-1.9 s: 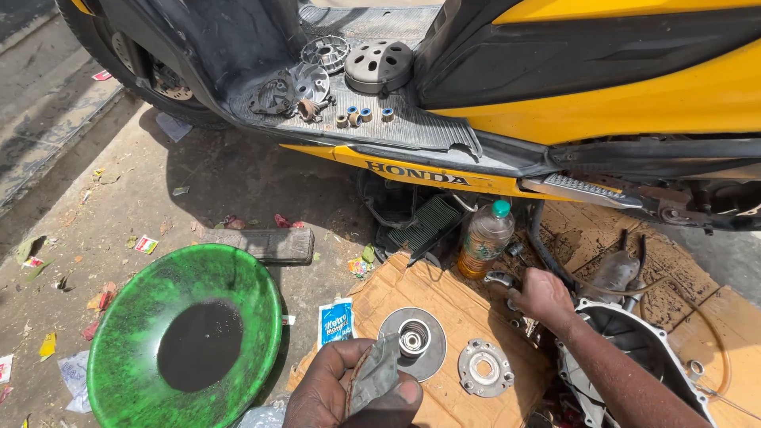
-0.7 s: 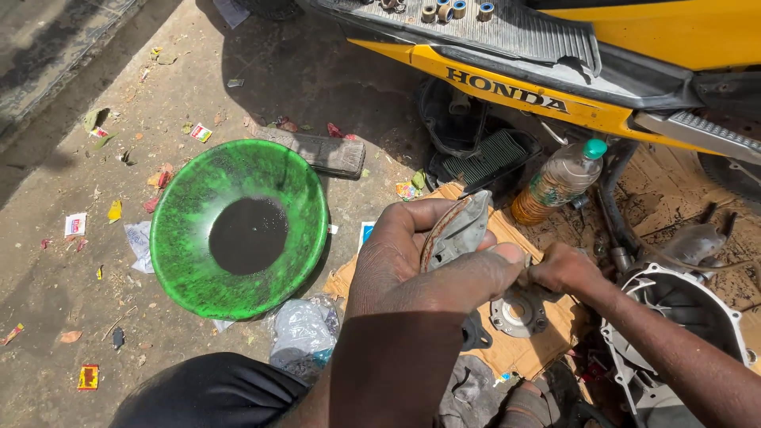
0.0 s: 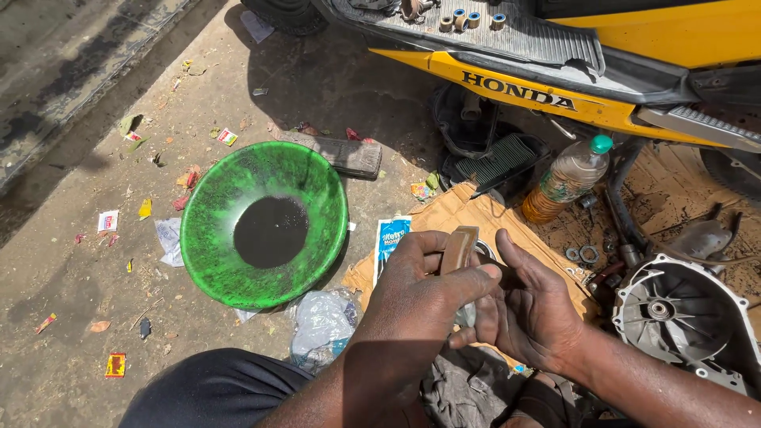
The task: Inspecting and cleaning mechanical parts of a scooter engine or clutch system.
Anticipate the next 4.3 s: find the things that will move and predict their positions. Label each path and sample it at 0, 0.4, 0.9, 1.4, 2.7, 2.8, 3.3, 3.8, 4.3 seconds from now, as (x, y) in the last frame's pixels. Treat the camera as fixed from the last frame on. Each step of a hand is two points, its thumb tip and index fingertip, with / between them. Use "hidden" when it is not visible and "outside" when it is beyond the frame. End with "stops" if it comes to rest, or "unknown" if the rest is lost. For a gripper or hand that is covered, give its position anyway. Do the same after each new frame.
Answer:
curved grey clutch shoe: (460, 259) (428, 261) (394, 194) (420, 219) (491, 304) (493, 313) (489, 325) (501, 307) (452, 287)
grey cloth rag: (466, 386) (466, 386) (453, 374) (458, 365) (540, 353) (550, 365) (551, 246) (515, 284) (477, 381)
left hand: (484, 268)/(456, 250) (458, 269)/(432, 258) (397, 190)/(391, 184) (419, 223)/(405, 205) (477, 250)/(510, 253) (481, 251)/(516, 262) (473, 231)/(516, 265) (489, 225)/(511, 265) (421, 195)/(484, 239)
right hand: (498, 240)/(448, 266) (441, 311)/(434, 260) (455, 399)/(430, 375) (490, 344)/(507, 346) (571, 328)/(564, 317) (570, 320)/(555, 327) (511, 341)/(511, 296) (508, 338)/(493, 353) (467, 377)/(484, 356)

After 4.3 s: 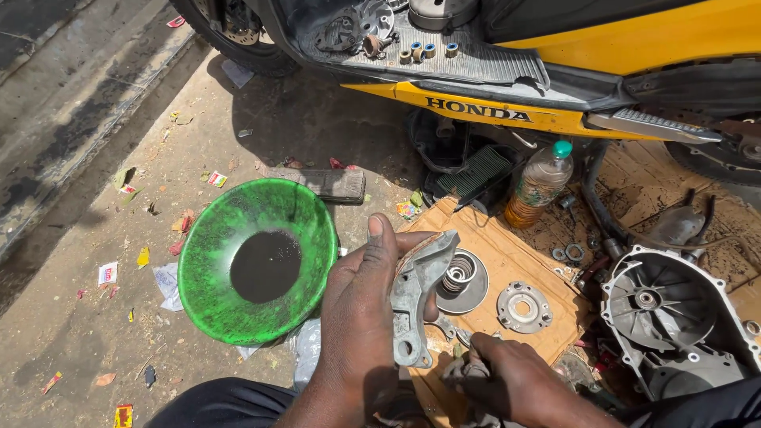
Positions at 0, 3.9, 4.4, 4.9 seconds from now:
curved grey clutch shoe: (416, 295) hidden (399, 211) (495, 250)
thin frayed steel cable: hidden outside (726, 309) (650, 221)
right hand: (462, 381)/(478, 359) outside unknown

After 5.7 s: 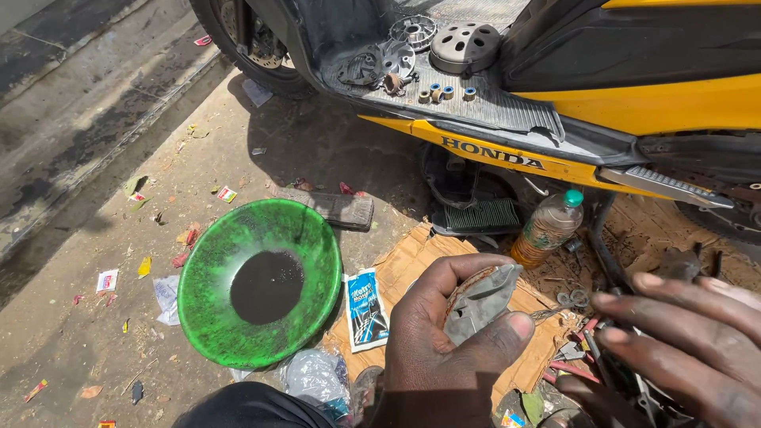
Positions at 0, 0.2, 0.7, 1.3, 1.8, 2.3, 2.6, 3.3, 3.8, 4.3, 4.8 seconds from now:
curved grey clutch shoe: (480, 303) (504, 319) (684, 345) outside outside outside outside outside (548, 308) (545, 356) (541, 408)
curved grey clutch shoe: (547, 378) (547, 378) (547, 378) (547, 378) (547, 378) (547, 378) (547, 378) (547, 378) (547, 378) (492, 373) (569, 357)
thin frayed steel cable: (553, 311) (576, 318) (679, 346) (757, 362) outside (754, 375) outside outside (703, 305) (656, 294) (693, 296)
left hand: (519, 325)/(503, 276) (547, 346)/(531, 289) (758, 386)/(661, 288) (752, 390)/outside outside (757, 394)/outside outside/(754, 257) (741, 346)/outside (538, 329)/(544, 288) (474, 387)/(477, 360) (560, 385)/(533, 363)
right hand: (599, 381)/(610, 346) (566, 381)/(546, 326) (721, 395)/(721, 348) outside outside outside/(760, 380) outside outside (716, 327)/(717, 308) (671, 317)/(666, 296) (718, 326)/(708, 298)

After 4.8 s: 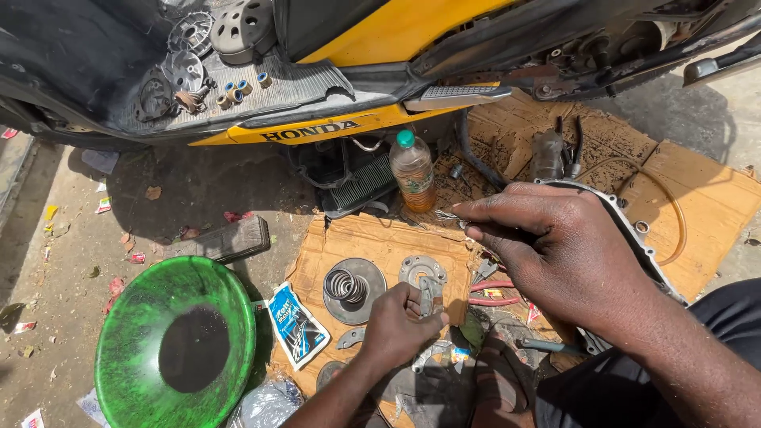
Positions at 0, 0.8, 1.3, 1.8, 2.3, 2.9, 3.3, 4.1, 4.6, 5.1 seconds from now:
curved grey clutch shoe: (428, 297) (298, 280) (399, 86) (497, 92) (544, 97) (574, 67) (566, 72) (529, 122) (545, 139) (600, 92)
thin frayed steel cable: (448, 216) (426, 285) (488, 185) (474, 199) (486, 195) (501, 189) (511, 185) (522, 132) (534, 159) (590, 142)
left hand: (445, 320)/(420, 310) (305, 210)/(356, 187) (407, 71)/(432, 47) (475, 105)/(492, 75) (485, 115)/(503, 93) (505, 124)/(515, 96) (493, 130)/(508, 104) (451, 116)/(503, 86) (504, 152)/(528, 127) (562, 126)/(580, 100)
right hand: (474, 236)/(461, 211) (450, 312)/(431, 270) (535, 221)/(530, 175) (496, 254)/(478, 204) (510, 268)/(487, 215) (538, 218)/(528, 173) (524, 256)/(502, 224) (569, 204)/(538, 120) (550, 228)/(534, 162) (566, 157)/(553, 133)

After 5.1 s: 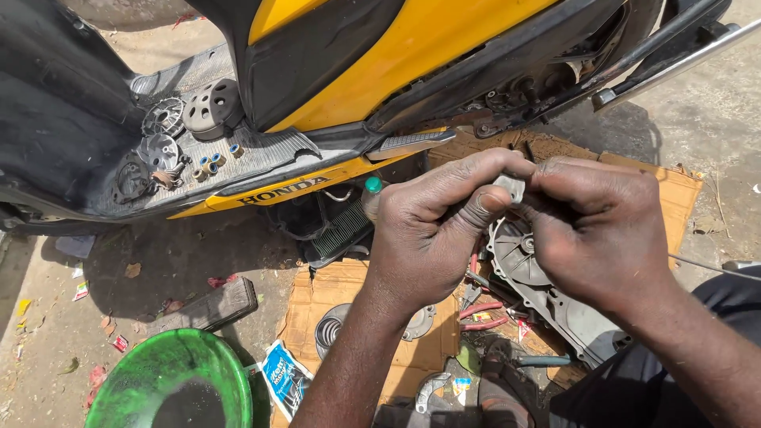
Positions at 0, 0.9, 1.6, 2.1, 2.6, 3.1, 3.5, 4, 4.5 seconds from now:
curved grey clutch shoe: (509, 190) (406, 237) (389, 308) (384, 309) outside outside outside outside outside
grey cloth rag: (422, 414) (422, 414) (422, 414) (422, 414) outside (387, 360) outside outside outside
thin frayed steel cable: (529, 190) (481, 212) (391, 262) (385, 269) hidden hidden hidden hidden hidden
left hand: (501, 189)/(512, 164) (393, 192)/(398, 189) (351, 252)/(386, 255) (335, 256)/(374, 252) (190, 371)/(251, 365) (185, 391)/(239, 376) (226, 393)/(280, 383) (235, 398)/(307, 386) (273, 416)/(337, 388)
right hand: (513, 205)/(499, 187) (518, 228)/(504, 206) (446, 284)/(406, 262) (417, 265)/(403, 263) outside/(386, 421) (470, 368)/(454, 338) outside outside outside/(375, 388)

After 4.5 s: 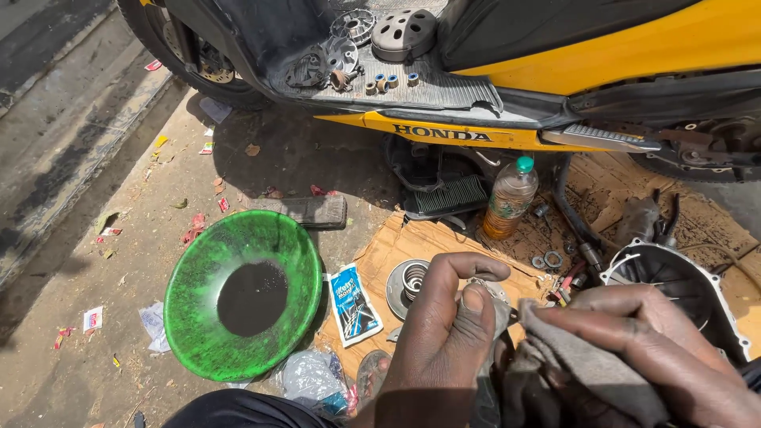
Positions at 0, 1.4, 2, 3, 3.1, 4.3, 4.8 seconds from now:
curved grey clutch shoe: (495, 321) (585, 262) (572, 315) (511, 315) (505, 312) (532, 381) (533, 373)
grey cloth rag: (577, 374) (540, 282) (531, 367) (578, 359) (638, 338) hidden hidden
left hand: (477, 285)/(513, 296) (569, 349)/(521, 313) (569, 314)/(553, 288) (511, 325)/(493, 296) (505, 319)/(480, 293) (507, 374)/(527, 337) (504, 364)/(549, 313)
right hand: (570, 392)/(549, 313) (610, 219)/(572, 216) (593, 262)/(557, 255) (614, 288)/(580, 278) (665, 306)/(637, 280) unknown

